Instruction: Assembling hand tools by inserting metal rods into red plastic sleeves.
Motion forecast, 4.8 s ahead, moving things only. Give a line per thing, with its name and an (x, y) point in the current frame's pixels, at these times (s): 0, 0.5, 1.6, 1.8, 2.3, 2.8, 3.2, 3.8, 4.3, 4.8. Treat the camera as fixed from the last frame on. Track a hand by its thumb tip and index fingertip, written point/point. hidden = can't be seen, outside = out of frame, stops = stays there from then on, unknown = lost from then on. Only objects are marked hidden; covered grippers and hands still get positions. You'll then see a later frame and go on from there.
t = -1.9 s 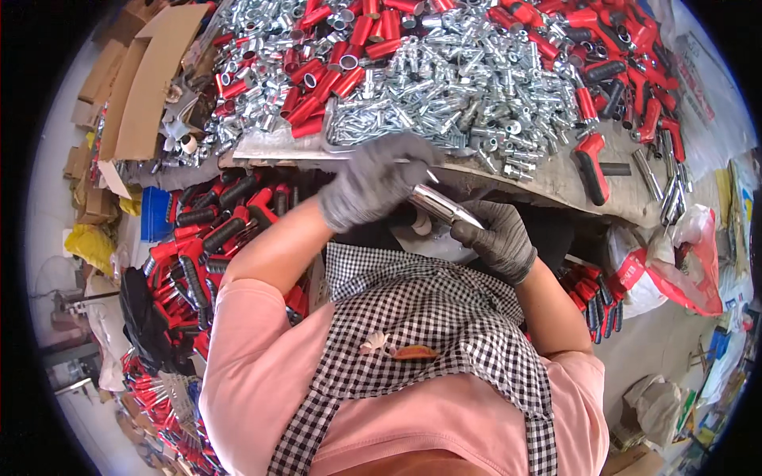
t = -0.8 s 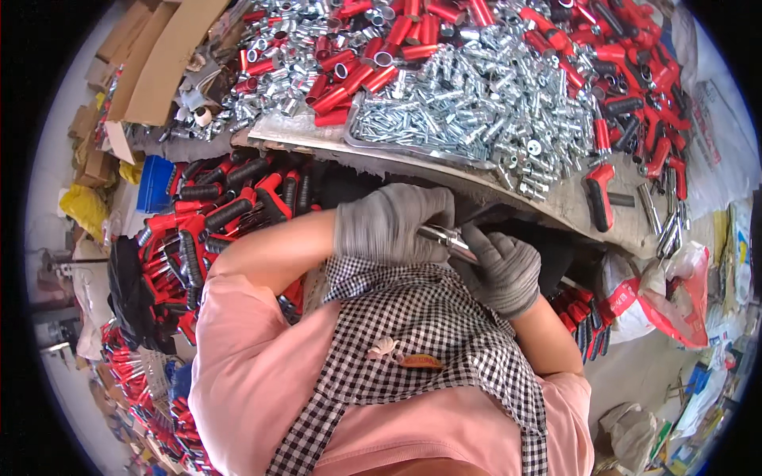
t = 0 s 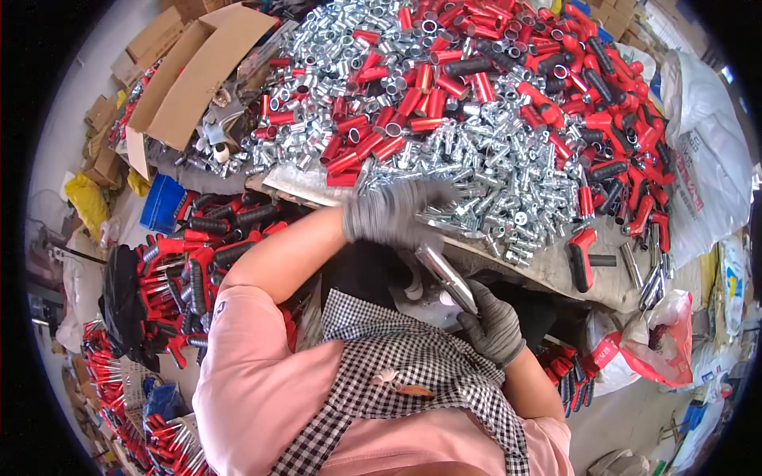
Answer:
silver slotted metal tube: (448, 277) (466, 272) (434, 280) (426, 282) (425, 273) (446, 288) (441, 297) (443, 286) (448, 286) (411, 321)
red cylindrical sleeve: hidden hidden (405, 221) (392, 223) (391, 221) (445, 239) (454, 240) (435, 238) (434, 243) (433, 267)
left hand: (430, 235)/(438, 191) (398, 135)/(390, 115) (407, 244)/(406, 196) (393, 254)/(386, 195) (389, 237)/(386, 198) (430, 247)/(454, 203) (442, 248)/(465, 230) (441, 268)/(435, 202) (443, 273)/(438, 212) (442, 264)/(450, 244)
right hand: (463, 315)/(466, 282) (471, 314)/(476, 281) (447, 322)/(432, 293) (445, 322)/(423, 296) (438, 315)/(425, 286) (458, 314)/(422, 288) (457, 313)/(416, 308) (443, 306)/(431, 281) (450, 301)/(441, 286) (428, 322)/(423, 296)

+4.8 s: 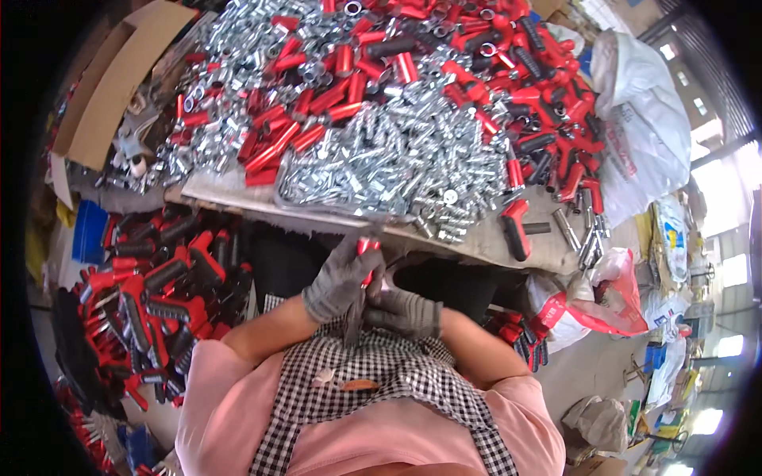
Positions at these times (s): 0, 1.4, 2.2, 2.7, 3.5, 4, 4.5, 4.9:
silver slotted metal tube: (355, 315) hidden (322, 267) (331, 326) (316, 300) (320, 320) (330, 276) (312, 243)
red cylindrical sleeve: (368, 257) (398, 290) (382, 274) (385, 329) (383, 307) (382, 316) (387, 299) (370, 310)
red and black pistol-grip handle: (516, 227) (516, 227) (498, 290) (446, 317) (444, 303) (437, 303) (429, 324) (423, 310)
dark coil spring: hidden (429, 286) (417, 274) hidden hidden hidden hidden hidden
left hand: (377, 253)/(382, 231) (396, 308)/(392, 287) (363, 284)/(362, 262) (366, 350)/(367, 333) (342, 329)/(347, 313) (350, 343)/(354, 332) (348, 299)/(348, 281) (344, 319)/(350, 303)
right hand: (372, 313)/(361, 287) (438, 299)/(434, 269) (498, 296)/(486, 261) (436, 336)/(418, 330) (431, 322)/(412, 306) (427, 319)/(414, 297) (417, 331)/(407, 308) (413, 325)/(393, 306)

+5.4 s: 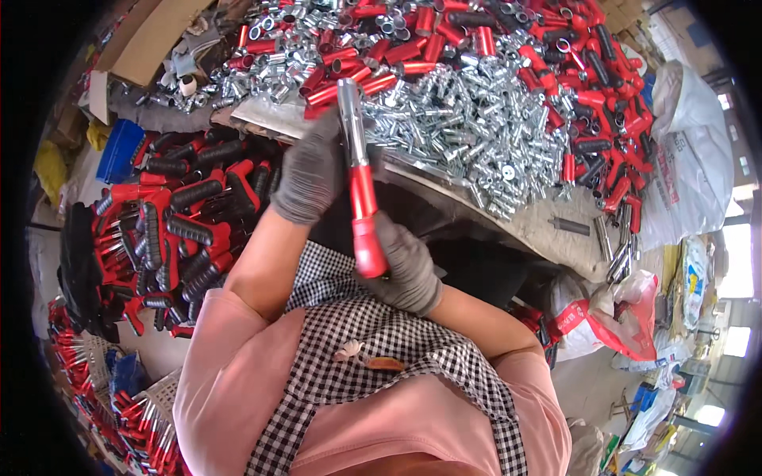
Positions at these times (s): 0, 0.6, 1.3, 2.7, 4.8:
silver slotted metal tube: (352, 123) (376, 200) (389, 200) (393, 233) hidden
red and black pistol-grip handle: (369, 250) (317, 264) (327, 251) (330, 274) (443, 268)
silver metal nozzle fitting: hidden hidden (409, 189) (410, 221) hidden
left hand: (332, 116)/(353, 117) (381, 208)/(392, 214) (396, 216)/(413, 186) (405, 251)/(420, 220) (427, 262)/(432, 261)
right hand: (366, 269)/(372, 216) (426, 144)/(430, 138) (403, 204)/(401, 177) (412, 233)/(410, 196) (444, 268)/(438, 265)

